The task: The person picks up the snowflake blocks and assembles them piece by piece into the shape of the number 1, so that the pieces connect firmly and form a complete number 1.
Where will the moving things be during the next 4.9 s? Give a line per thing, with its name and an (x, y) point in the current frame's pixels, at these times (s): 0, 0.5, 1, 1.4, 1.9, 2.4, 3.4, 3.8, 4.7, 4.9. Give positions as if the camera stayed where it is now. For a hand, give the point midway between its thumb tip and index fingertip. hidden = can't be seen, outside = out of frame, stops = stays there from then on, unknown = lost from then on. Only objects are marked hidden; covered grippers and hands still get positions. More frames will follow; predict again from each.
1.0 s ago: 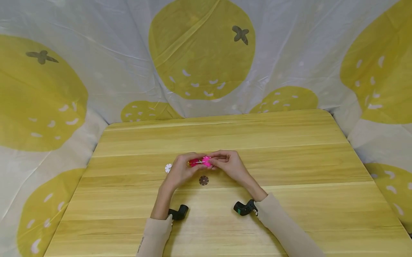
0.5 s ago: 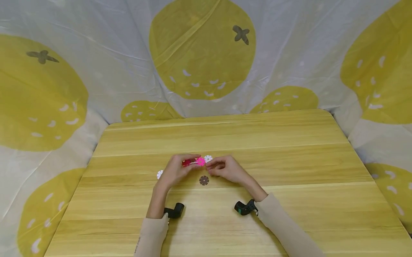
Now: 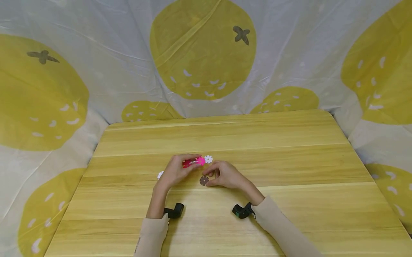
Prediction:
brown snowflake block: (204, 181) (204, 181) (207, 170) (210, 161) (210, 161) (209, 161) (204, 158) (204, 157) (206, 160) (206, 160)
right hand: (200, 181) (200, 182) (202, 172) (207, 161) (206, 162) (206, 160) (206, 165) (210, 158) stops

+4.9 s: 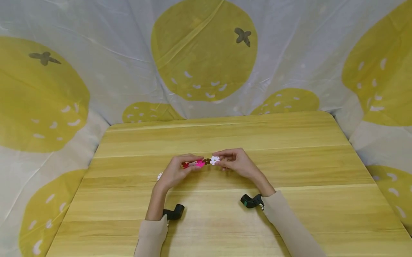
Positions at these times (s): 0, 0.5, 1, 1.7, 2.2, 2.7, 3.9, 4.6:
multicolored snowflake block chain: (185, 165) (186, 166) (186, 166) (192, 172) (199, 170) (203, 167) (210, 159) (211, 156)
brown snowflake block: (207, 161) (208, 161) (208, 161) (207, 151) (206, 146) (209, 144) (212, 136) (211, 135)
white snowflake block: (215, 160) (216, 159) (215, 160) (213, 147) (209, 141) (211, 139) (213, 131) (211, 130)
left hand: (198, 165) (200, 165) (201, 165) (201, 157) (201, 152) (201, 155) (205, 159) (206, 156)
right hand: (211, 159) (212, 159) (211, 158) (208, 162) (199, 163) (204, 158) (208, 153) (208, 153)

